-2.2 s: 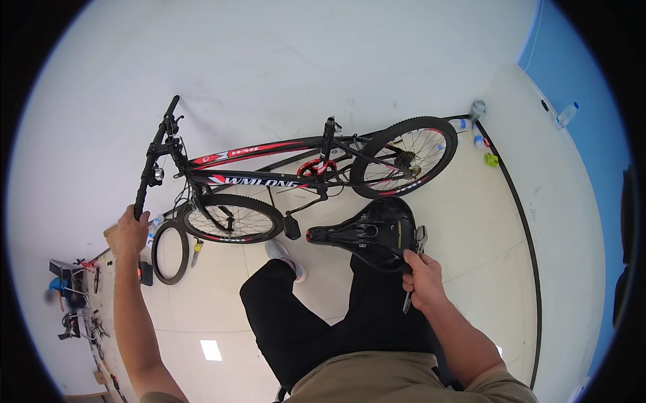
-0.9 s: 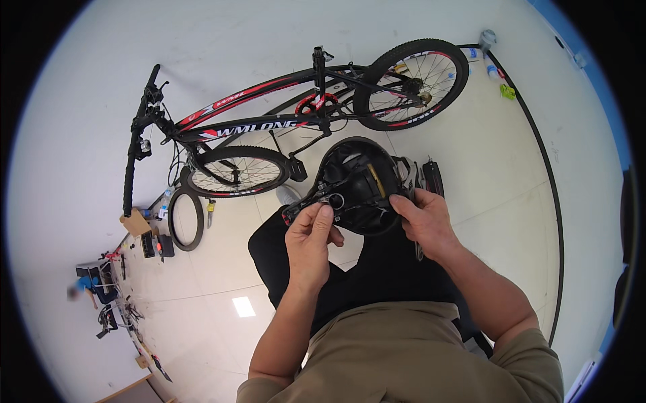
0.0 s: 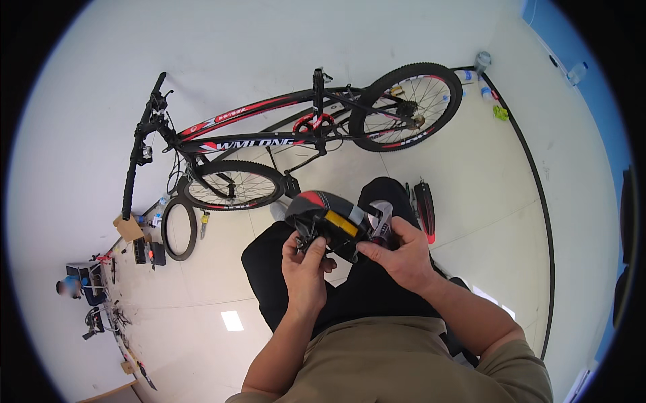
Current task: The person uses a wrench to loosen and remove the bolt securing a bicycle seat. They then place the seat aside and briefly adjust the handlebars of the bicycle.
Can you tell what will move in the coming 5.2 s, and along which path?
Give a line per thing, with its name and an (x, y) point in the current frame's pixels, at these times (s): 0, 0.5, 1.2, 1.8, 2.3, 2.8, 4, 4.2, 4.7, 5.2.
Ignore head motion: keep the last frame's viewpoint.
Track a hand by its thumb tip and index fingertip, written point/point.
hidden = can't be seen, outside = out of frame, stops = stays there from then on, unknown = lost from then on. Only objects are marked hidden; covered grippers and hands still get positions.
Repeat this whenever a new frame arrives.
black bicycle saddle: (328, 222) (324, 225) (338, 219) (447, 202) (423, 214) (442, 223) (459, 204) stops
adjustable wrench: (384, 228) (378, 230) (397, 238) (475, 213) (437, 227) (446, 233) (422, 154) (383, 113) (333, 72) (335, 81)
left hand: (320, 237)/(309, 230) (312, 251)/(304, 237) (339, 239)/(322, 221) (267, 246)/(266, 241) (238, 262)/(250, 252) (231, 262)/(246, 250) (225, 236)/(222, 227) (150, 207)/(135, 198) (144, 177)/(143, 179) (142, 185)/(140, 184)
right hand: (363, 248)/(377, 239) (361, 249)/(373, 242) (379, 247)/(386, 219) (468, 203)/(468, 212) (437, 217)/(437, 219) (450, 221)/(449, 222) (416, 133)/(411, 146) (368, 101)/(368, 111) (323, 77)/(332, 77) (332, 85)/(332, 72)

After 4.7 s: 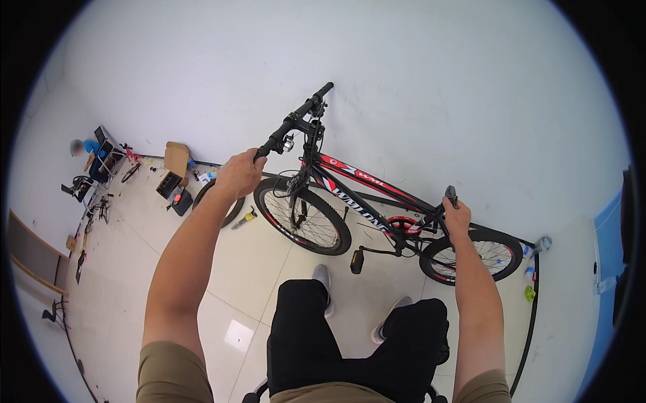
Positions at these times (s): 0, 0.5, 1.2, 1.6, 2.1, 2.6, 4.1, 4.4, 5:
adjustable wrench: (452, 201) (449, 209) (442, 211) (433, 213) (432, 213) (432, 213) (415, 302) (415, 305) (416, 299)
left hand: (263, 159)/(256, 157) (257, 164)/(252, 159) (241, 169)/(237, 161) (228, 175)/(223, 169) (226, 174)/(220, 171) (224, 175)/(216, 168) (247, 178)/(245, 156) (251, 180)/(248, 157) (236, 180)/(237, 159)
right hand: (444, 200)/(448, 203) (445, 212)/(451, 200) (439, 216)/(444, 202) (429, 219)/(433, 203) (430, 224)/(436, 204) (427, 230)/(435, 204) (413, 300)/(408, 298) (411, 303)/(409, 304) (414, 299)/(410, 298)

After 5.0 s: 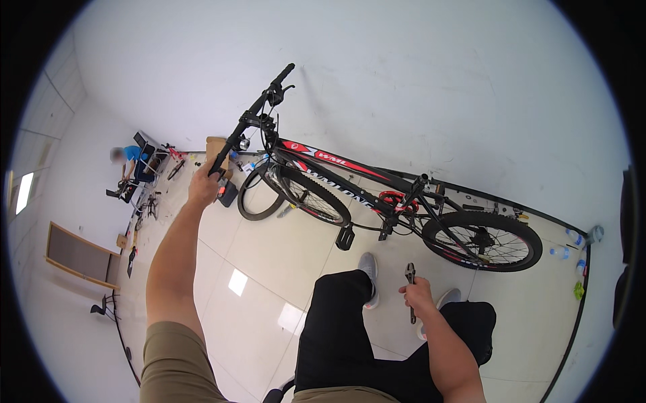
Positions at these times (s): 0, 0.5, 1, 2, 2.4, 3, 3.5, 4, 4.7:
adjustable wrench: (412, 289) (413, 295) (420, 289) (464, 257) (445, 251) (459, 247) (461, 260) (386, 269) (360, 284)
left hand: (216, 173)/(216, 156) (217, 170)/(217, 151) (235, 169)/(231, 153) (224, 183)/(224, 167) (220, 180)/(217, 165) (218, 176)/(219, 162) (229, 174)/(234, 164) (241, 166)/(242, 161) (217, 146)/(211, 138)
right hand: (409, 289)/(404, 288) (408, 295)/(405, 296) (412, 278)/(410, 284) (466, 241)/(466, 242) (458, 233)/(453, 237) (460, 234)/(457, 233) (464, 252)/(464, 249) (390, 253)/(391, 251) (360, 277)/(358, 275)

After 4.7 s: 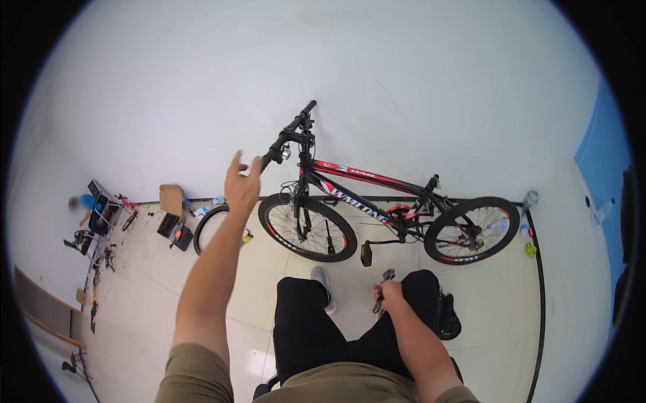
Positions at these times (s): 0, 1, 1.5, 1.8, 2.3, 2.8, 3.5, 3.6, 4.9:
adjustable wrench: (384, 290) (309, 283) (318, 265) (318, 264) (318, 259) (313, 257) stops
left hand: (257, 161)/(241, 155) (300, 264)/(317, 268) (311, 246)/(320, 249) (313, 245)/(319, 249) (314, 241)/(320, 243) (311, 241)/(310, 251) (311, 240)/(317, 243) stops
right hand: (383, 284)/(380, 283) (328, 273)/(328, 275) (328, 202)/(327, 206) (324, 186)/(321, 192) (325, 189)/(324, 191) (323, 193)/(322, 195) (322, 189)/(321, 191) stops

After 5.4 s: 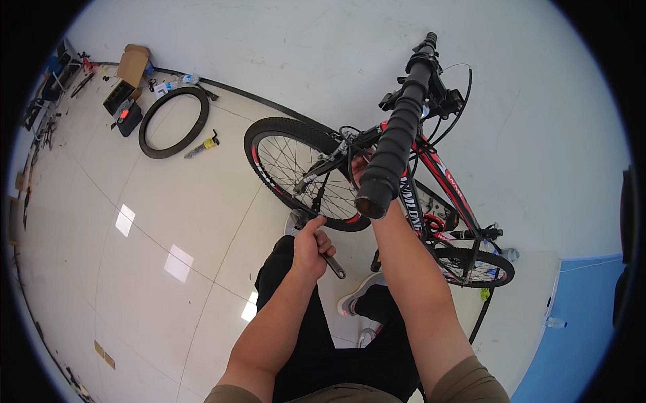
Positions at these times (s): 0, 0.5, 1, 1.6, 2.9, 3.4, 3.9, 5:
right hand: (367, 148)/(366, 147) (365, 153)/(366, 146) (368, 149)/(368, 149) (362, 149)/(362, 147) (363, 152)/(364, 146) (365, 151)/(366, 144) (365, 149)/(366, 144) (349, 257)/(339, 263)

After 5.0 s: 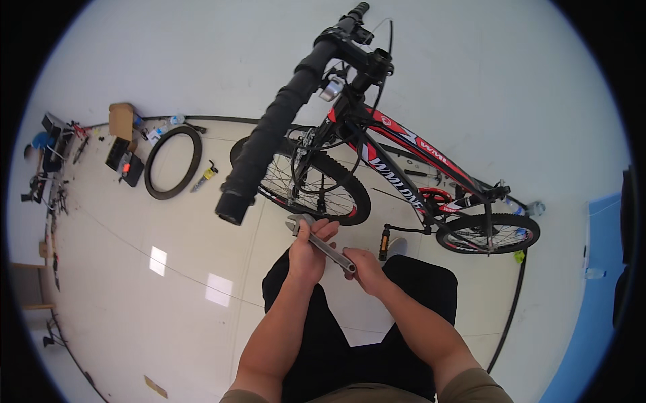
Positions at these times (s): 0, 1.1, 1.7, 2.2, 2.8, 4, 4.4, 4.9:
adjustable wrench: (321, 244) (334, 185) (328, 179) (326, 178) (329, 176) (348, 210) (351, 212) (362, 248)
silver brake caliper: (305, 149) (299, 151) (293, 150) (297, 147) (295, 146) (268, 149) (240, 153) (284, 261)
left hand: (301, 220)/(325, 219) (304, 133)/(309, 137) (302, 130)/(306, 133) (305, 127)/(308, 132) (299, 134)/(299, 136) (265, 127)/(266, 142) (229, 138)/(236, 154) (275, 243)/(285, 242)
right hand: (346, 251)/(339, 260) (333, 185)/(322, 190) (325, 176)/(314, 180) (323, 175)/(310, 180) (330, 182)/(315, 187) (353, 227)/(342, 231) (356, 228)/(345, 237) (368, 261)/(361, 273)

